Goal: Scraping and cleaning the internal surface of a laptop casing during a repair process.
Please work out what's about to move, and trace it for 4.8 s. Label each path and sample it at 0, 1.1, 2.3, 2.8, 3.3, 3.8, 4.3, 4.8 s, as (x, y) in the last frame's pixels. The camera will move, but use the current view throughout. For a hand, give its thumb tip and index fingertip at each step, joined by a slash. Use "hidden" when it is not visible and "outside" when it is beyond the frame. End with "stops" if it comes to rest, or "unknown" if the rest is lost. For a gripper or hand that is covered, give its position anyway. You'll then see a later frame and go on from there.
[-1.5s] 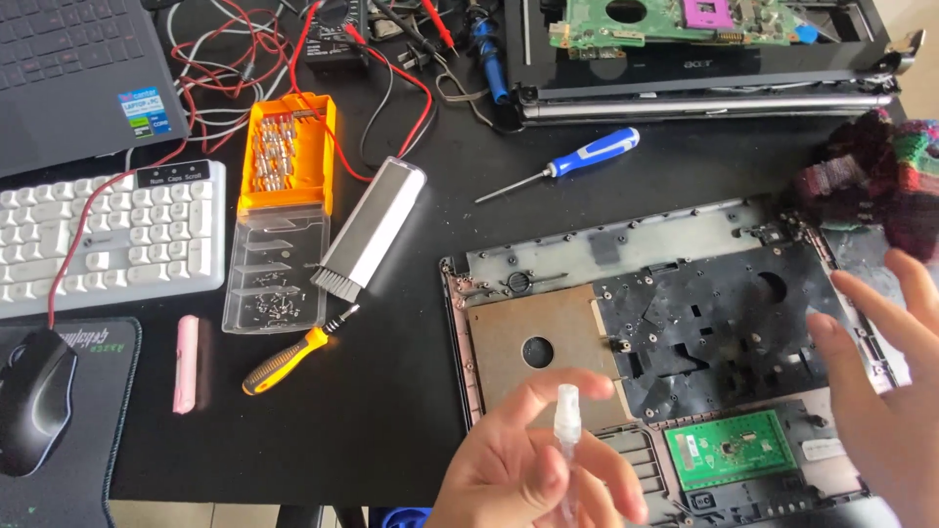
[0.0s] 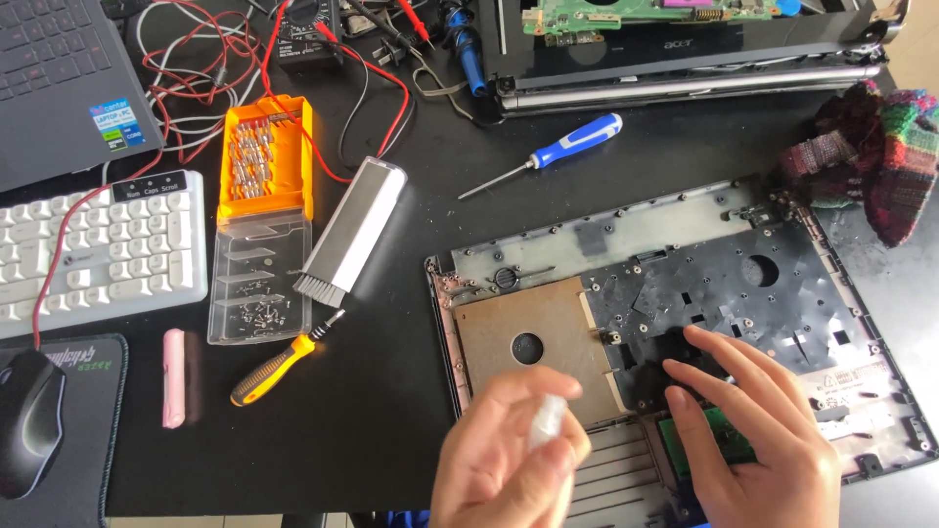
small clear spray bottle: (544, 434) (492, 414) hidden hidden hidden hidden hidden hidden
left hand: (569, 441)/(582, 400) (502, 418)/(531, 387) (528, 422)/(539, 391) (519, 422)/(527, 395) (482, 430)/(483, 399) (470, 414)/(481, 383) (496, 422)/(507, 397) (529, 400)/(543, 377)

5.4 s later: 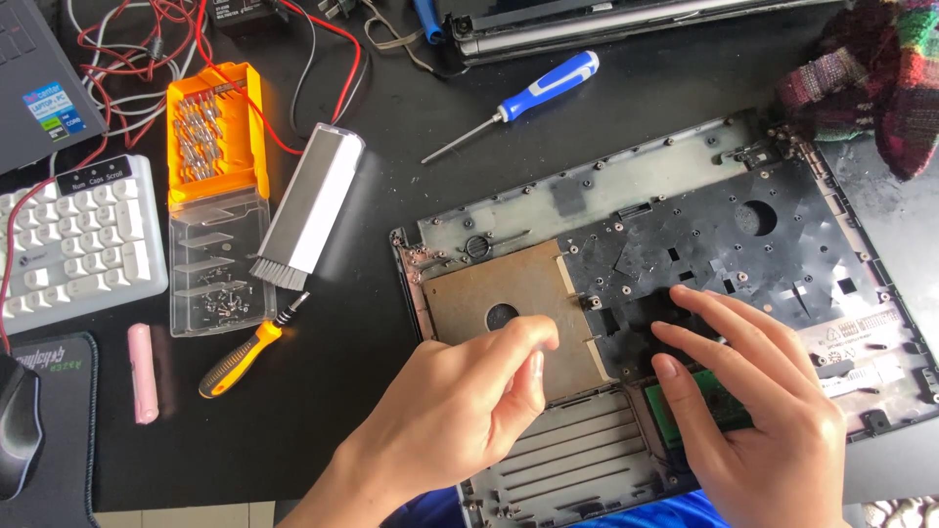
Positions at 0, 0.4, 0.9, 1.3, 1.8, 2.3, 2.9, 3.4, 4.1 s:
small clear spray bottle: hidden hidden (518, 299) (505, 280) (490, 257) (488, 255) (435, 272) (403, 298) (394, 354)
left hand: (532, 361)/(544, 346) (538, 341)/(548, 326) (525, 312)/(538, 285) (512, 294)/(528, 266) (503, 253)/(513, 239) (495, 268)/(510, 243) (447, 282)/(459, 258) (421, 304)/(430, 280) (418, 354)/(423, 328)

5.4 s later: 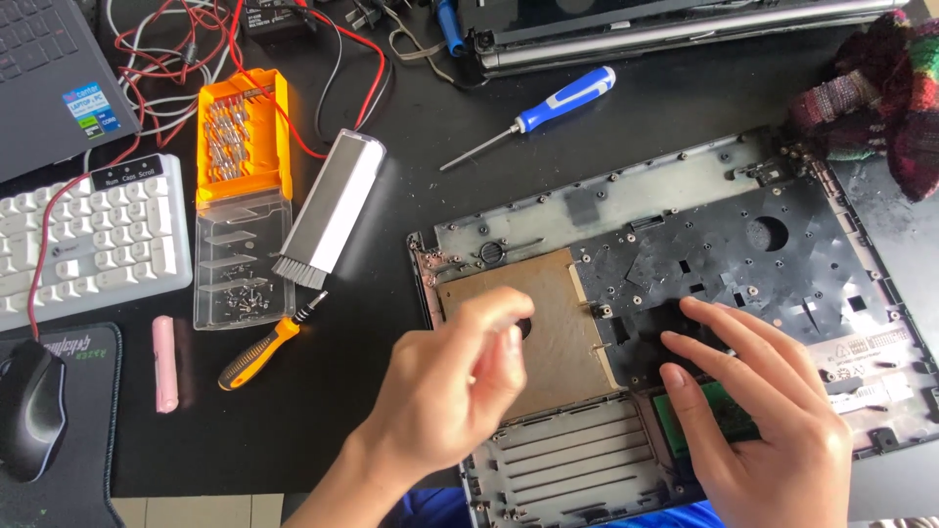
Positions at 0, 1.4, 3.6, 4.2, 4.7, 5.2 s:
yellow and black screwdriver: (268, 346) (268, 346) (268, 346) (362, 388) (553, 437) (562, 432)
laptop casing with brown metal plate: (663, 330) (663, 330) (663, 330) (669, 349) (671, 332) (670, 327)
multicolored knitted cloth: (874, 100) (874, 100) (899, 189) (841, 212) stops
left hand: (511, 340)/(523, 313) (301, 356)/(392, 217) (292, 341)/(253, 329) (352, 400)/(366, 370) (532, 442)/(566, 421) (539, 451)/(558, 430)
right hand: (674, 367)/(665, 343) (892, 206)/(915, 134) (880, 243)/(876, 232) (674, 369)/(647, 275) (676, 350)/(654, 272) (663, 366)/(630, 291)

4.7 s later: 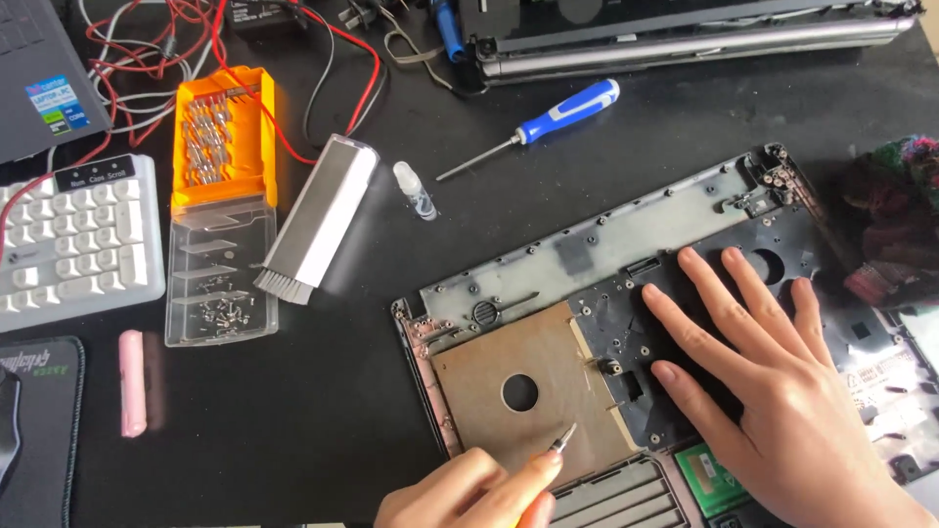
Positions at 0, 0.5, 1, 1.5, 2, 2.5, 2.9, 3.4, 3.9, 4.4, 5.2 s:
yellow and black screwdriver: (543, 466) (554, 450) (561, 450) (569, 436) (574, 433) (579, 440) (575, 454) (581, 449) (585, 444) (589, 433) (594, 430)
left hand: (520, 470)/(557, 450) (527, 477)/(547, 455) (547, 486)/(551, 440) (551, 468)/(561, 428) (557, 462)/(565, 420) (557, 469)/(569, 426) (551, 481)/(560, 438) (552, 475)/(566, 434) (560, 468)/(576, 426) (577, 455)/(581, 408) (581, 450)/(580, 402)
right hand: (670, 373)/(650, 292) (657, 389)/(624, 311) (648, 380)/(621, 318) (646, 378)/(625, 317) stops

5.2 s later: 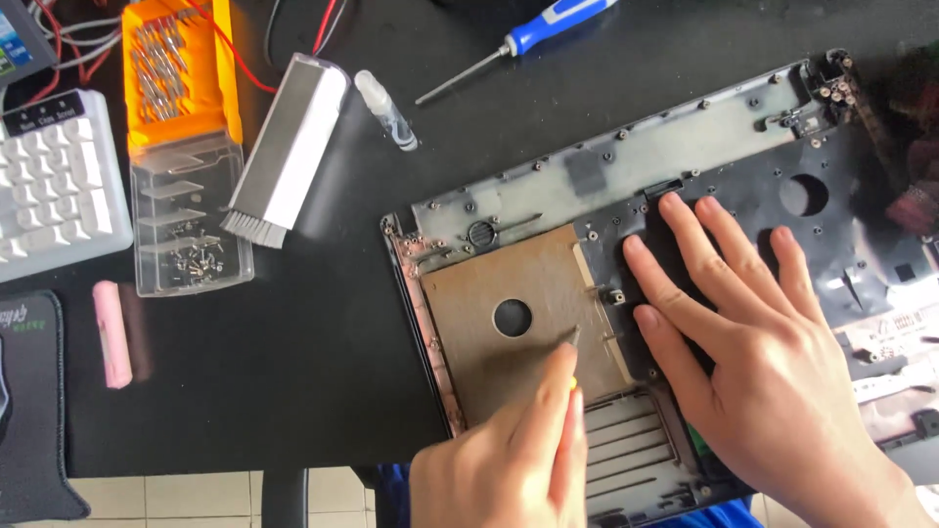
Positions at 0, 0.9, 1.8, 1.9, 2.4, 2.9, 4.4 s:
yellow and black screwdriver: (572, 375) (570, 371) (575, 367) (572, 367) (584, 355) (585, 357) (588, 342)
left hand: (569, 397)/(571, 347) (564, 389)/(570, 344) (573, 387)/(574, 336) (564, 383)/(566, 338) (584, 372)/(579, 326) (587, 371)/(576, 321) (590, 364)/(585, 313)
right hand: (648, 315)/(628, 248) (648, 319)/(660, 225) stops

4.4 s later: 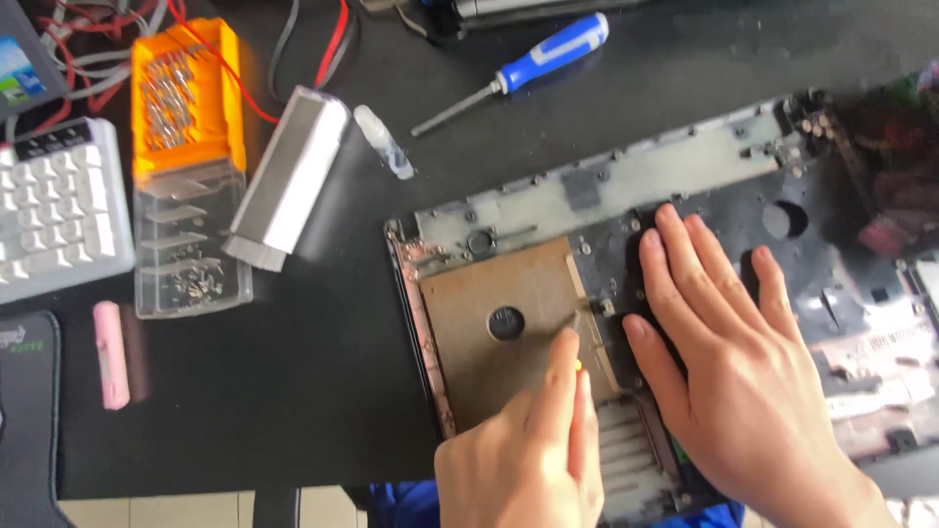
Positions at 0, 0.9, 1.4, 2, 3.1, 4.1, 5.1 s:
yellow and black screwdriver: (577, 361) (594, 367) (598, 364) (604, 360) (593, 372) (572, 364) (552, 404)
left hand: (579, 382)/(574, 332) (596, 386)/(586, 336) (607, 385)/(588, 332) (612, 386)/(586, 326) (593, 394)/(587, 344) (545, 398)/(571, 364) (534, 430)/(559, 392)

